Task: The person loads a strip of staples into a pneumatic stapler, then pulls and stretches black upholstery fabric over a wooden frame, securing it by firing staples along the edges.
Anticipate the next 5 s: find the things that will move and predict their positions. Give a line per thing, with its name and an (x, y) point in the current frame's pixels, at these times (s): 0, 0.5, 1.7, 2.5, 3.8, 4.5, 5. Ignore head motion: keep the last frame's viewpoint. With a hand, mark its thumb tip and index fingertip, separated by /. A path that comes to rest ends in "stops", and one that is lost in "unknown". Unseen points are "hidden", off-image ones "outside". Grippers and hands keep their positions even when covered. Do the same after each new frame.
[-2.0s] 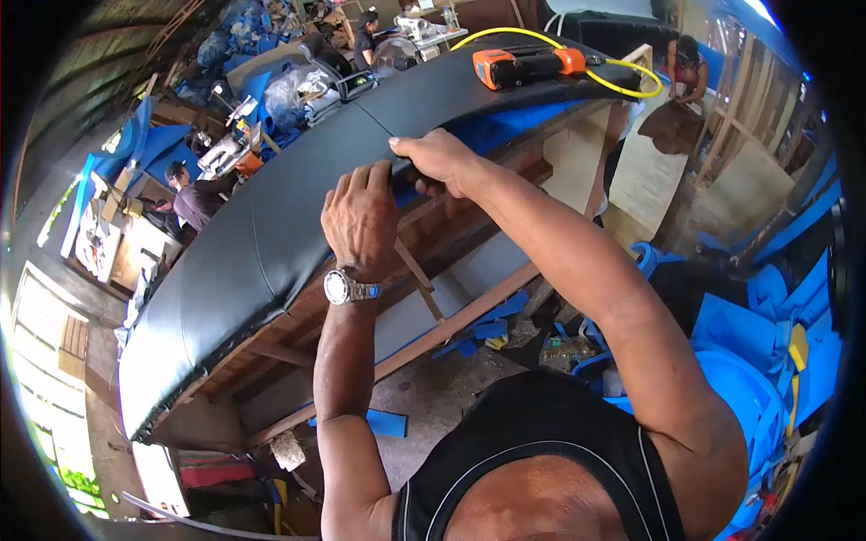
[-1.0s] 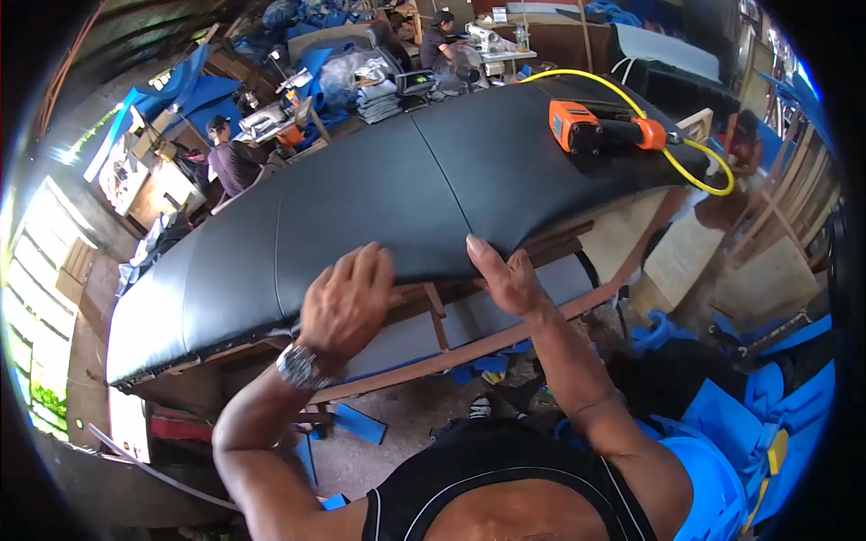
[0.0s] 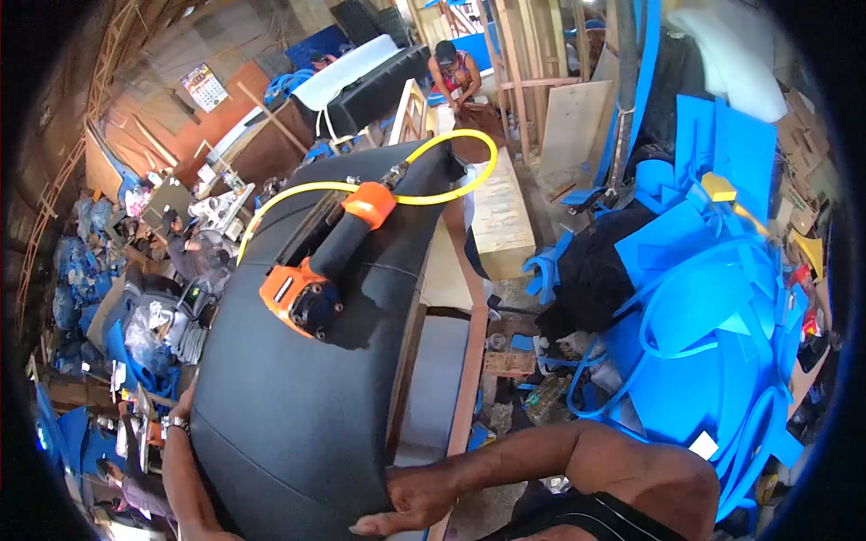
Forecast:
orange and black pneumatic stapler with yellow hose: (325, 264) (325, 264) (324, 268) (473, 469) (437, 502) (432, 502) outside
black upholstery fabric: (298, 406) (301, 520) outside outside outside outside outside
left hand: (187, 385)/(184, 375) (273, 447)/(247, 425) (367, 506)/(307, 486) (361, 512)/(308, 494) outside outside outside
right hand: (373, 518)/(389, 515) (349, 524)/(343, 522) (359, 241)/(320, 219) (501, 501)/(488, 488) (466, 538)/(467, 517) (467, 539)/(462, 513) outside

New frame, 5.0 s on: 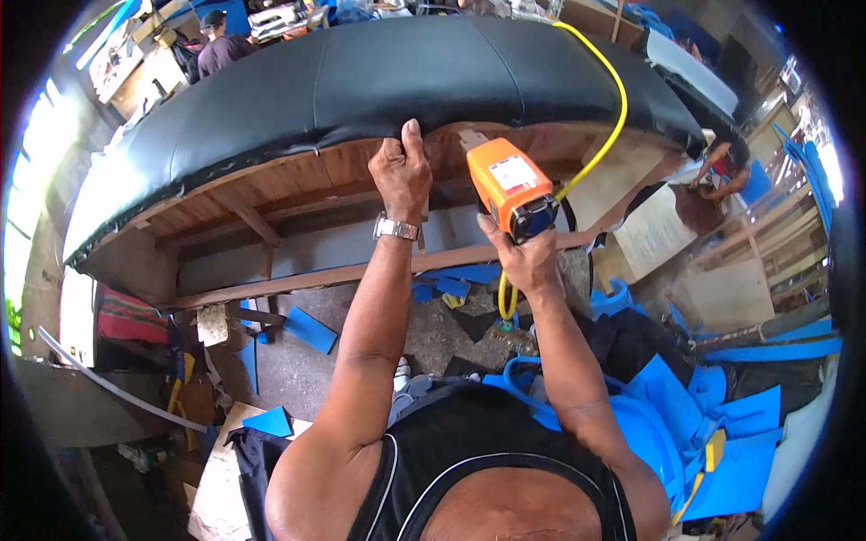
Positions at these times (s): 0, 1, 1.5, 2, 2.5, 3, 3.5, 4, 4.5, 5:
orange and black pneumatic stapler with yellow hose: (511, 187) (438, 180) (418, 186) (381, 192) (531, 202) (517, 191) (584, 205) (694, 107) (664, 85) (670, 94)
black upholstery fabric: (372, 78) (331, 87) (304, 96) (291, 94) (369, 76) (373, 96) (410, 79) (410, 79) (623, 81) (628, 77)
left hand: (414, 123)/(409, 155) (377, 133)/(382, 163) (338, 138)/(345, 170) (334, 145)/(350, 170) (434, 155)/(436, 154) (478, 62)/(466, 48) (472, 48)/(457, 43) (633, 169)/(622, 156) (647, 139)/(656, 105) (652, 117)/(657, 110)
right hand: (482, 225)/(494, 202) (409, 220)/(418, 210) (383, 224)/(396, 207) (367, 228)/(376, 202) (510, 232)/(527, 211) (513, 225)/(525, 196) (582, 222)/(606, 183) (700, 120)/(707, 96) (668, 93)/(672, 79) (683, 145)/(669, 149)

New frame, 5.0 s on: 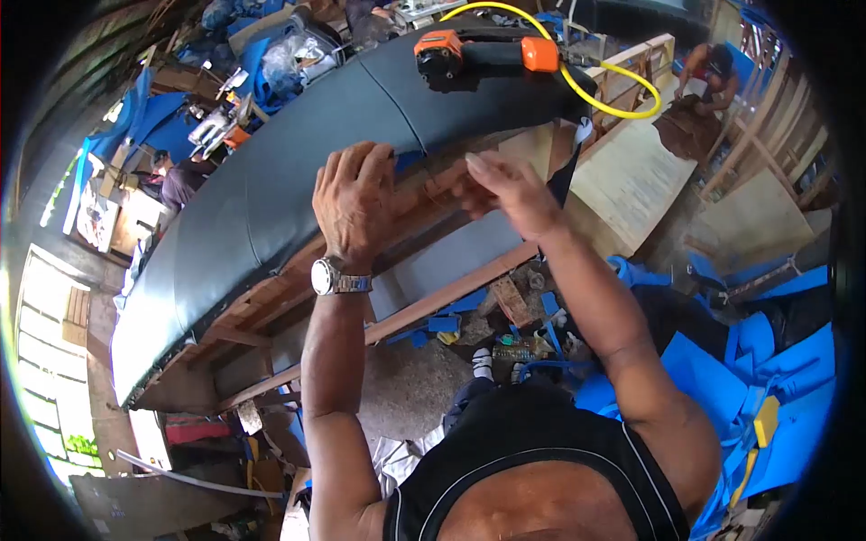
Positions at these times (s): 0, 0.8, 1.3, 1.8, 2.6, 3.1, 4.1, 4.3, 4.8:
orange and black pneumatic stapler with yellow hose: (480, 57) (480, 57) (480, 57) (480, 57) (480, 57) (480, 57) (468, 60) (473, 62) (525, 196)
black upholstery fabric: (291, 173) (269, 184) (278, 180) (333, 142) (358, 126) (305, 152) (305, 158) (304, 161) (307, 183)
left hand: (388, 164)/(387, 150) (384, 158)/(375, 127) (416, 170)/(411, 144) (342, 113)/(324, 94) (374, 47)/(379, 67) (410, 117)/(398, 88) (428, 161)/(426, 113) (430, 167)/(429, 118) (425, 173)/(428, 116)
right hand: (470, 160)/(459, 176) (402, 116)/(410, 151) (430, 162)/(424, 155) (427, 164)/(421, 158) (426, 169)/(418, 150) (432, 154)/(429, 187) (486, 63)/(500, 50) (494, 80)/(508, 60) (525, 234)/(534, 189)

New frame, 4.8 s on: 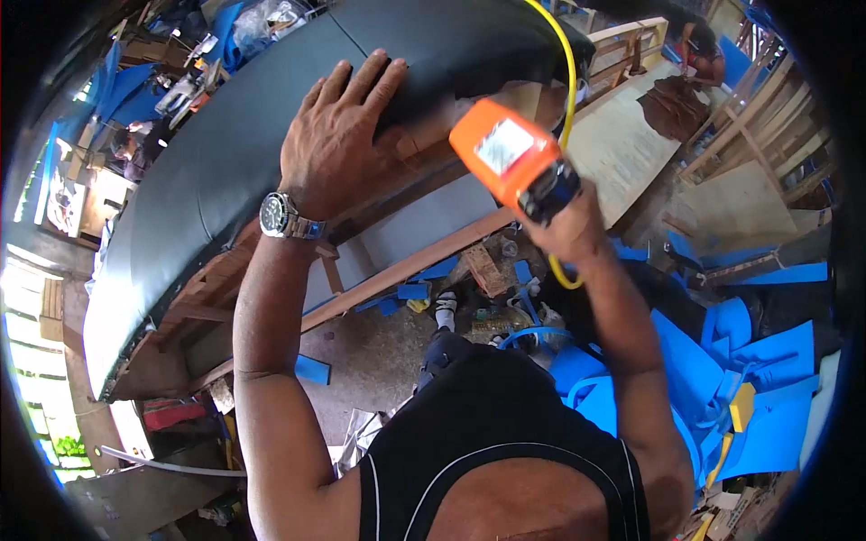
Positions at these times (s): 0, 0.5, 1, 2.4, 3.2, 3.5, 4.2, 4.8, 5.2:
orange and black pneumatic stapler with yellow hose: (511, 158) (466, 184) (465, 183) (495, 154) (376, 225) (377, 221) (345, 241) (353, 265) (437, 207)
black upholstery fabric: (257, 142) (255, 140) (245, 159) (210, 182) (202, 193) (187, 207) (178, 217) (172, 211) (201, 180)
left hand: (395, 128)/(402, 62) (394, 133)/(400, 62) (398, 143)/(399, 73) (265, 189)/(296, 218) (296, 192)/(310, 219) (245, 205)/(282, 229) (235, 228)/(261, 250) (254, 260)/(278, 262) (312, 127)/(306, 95)
right hand: (511, 202)/(525, 150) (456, 226)/(466, 188) (453, 232)/(462, 205) (465, 204)/(484, 197) (357, 276)/(360, 261) (351, 273)/(355, 251) (323, 293)/(327, 273) (345, 305)/(339, 278) (394, 259)/(419, 234)

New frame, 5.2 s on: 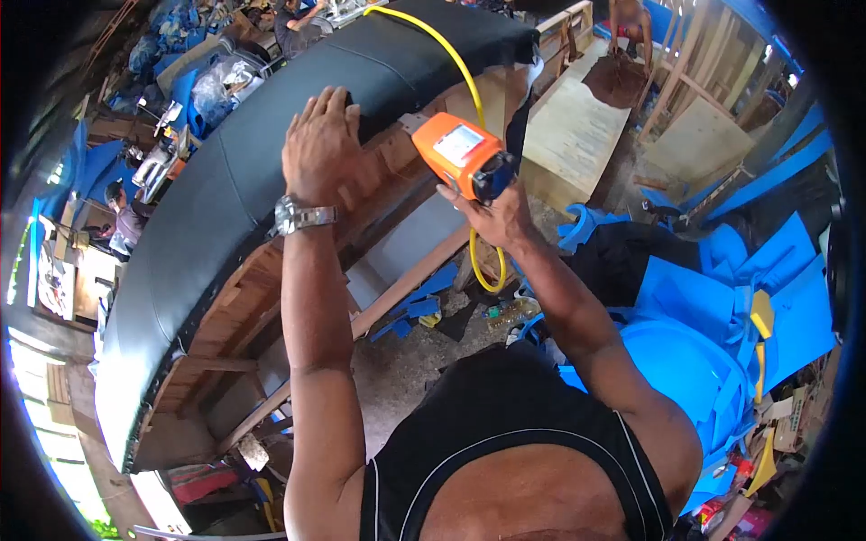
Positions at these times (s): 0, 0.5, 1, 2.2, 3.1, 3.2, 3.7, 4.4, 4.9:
orange and black pneumatic stapler with yellow hose: (461, 156) (417, 179) (581, 83) (578, 62) (548, 87) (549, 86) (553, 87) (534, 103) (534, 98)
black upholstery fabric: (244, 169) (224, 187) (224, 187) (358, 79) (361, 80) (368, 76) (354, 85) (347, 92) (344, 93)
left hand: (354, 107)/(341, 88) (260, 103)/(284, 94) (487, 133)/(476, 116) (509, 61)/(505, 78) (498, 64)/(502, 94) (493, 58)/(510, 83) (476, 79)/(481, 94) (462, 85)/(468, 109) (441, 87)/(457, 106)
right hand: (442, 193)/(455, 174) (416, 214)/(417, 191) (599, 114)/(606, 79) (572, 79)/(571, 74) (545, 113)/(548, 100) (546, 112)/(549, 100) (548, 111)/(548, 97) (536, 128)/(535, 112) (534, 129)/(533, 112)

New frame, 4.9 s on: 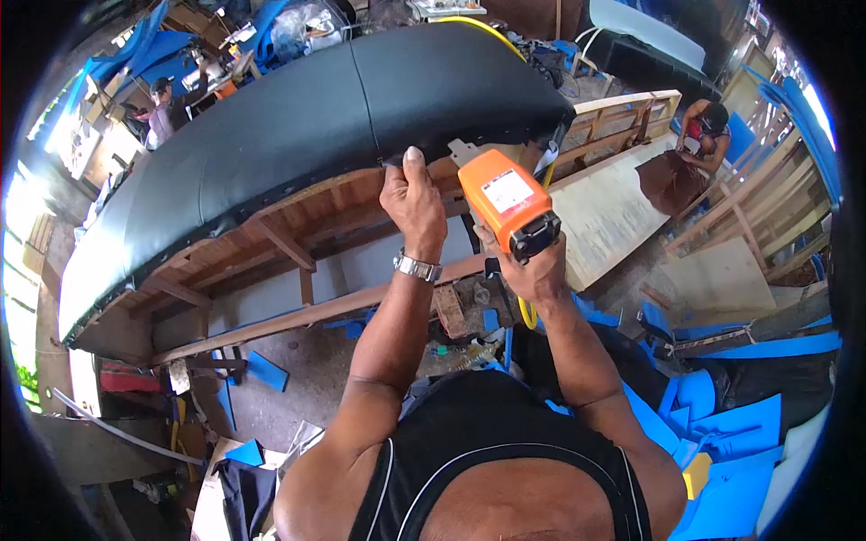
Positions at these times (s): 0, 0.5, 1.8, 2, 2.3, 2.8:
orange and black pneumatic stapler with yellow hose: (507, 202) (479, 203) (458, 375) (432, 362) (426, 351) (434, 333)
black upholstery fabric: (304, 128) (304, 132) (181, 200) stops
left hand: (409, 150)/(422, 176) (410, 159)/(412, 181) (304, 163)/(286, 124) (265, 180)/(258, 145) (239, 177)/(225, 153) (237, 168)/(221, 148)
right hand: (489, 238)/(496, 218) (472, 238)/(478, 212) (465, 388)/(472, 374) (445, 379)/(449, 359) (437, 367)/(438, 346) (442, 348)/(445, 331)

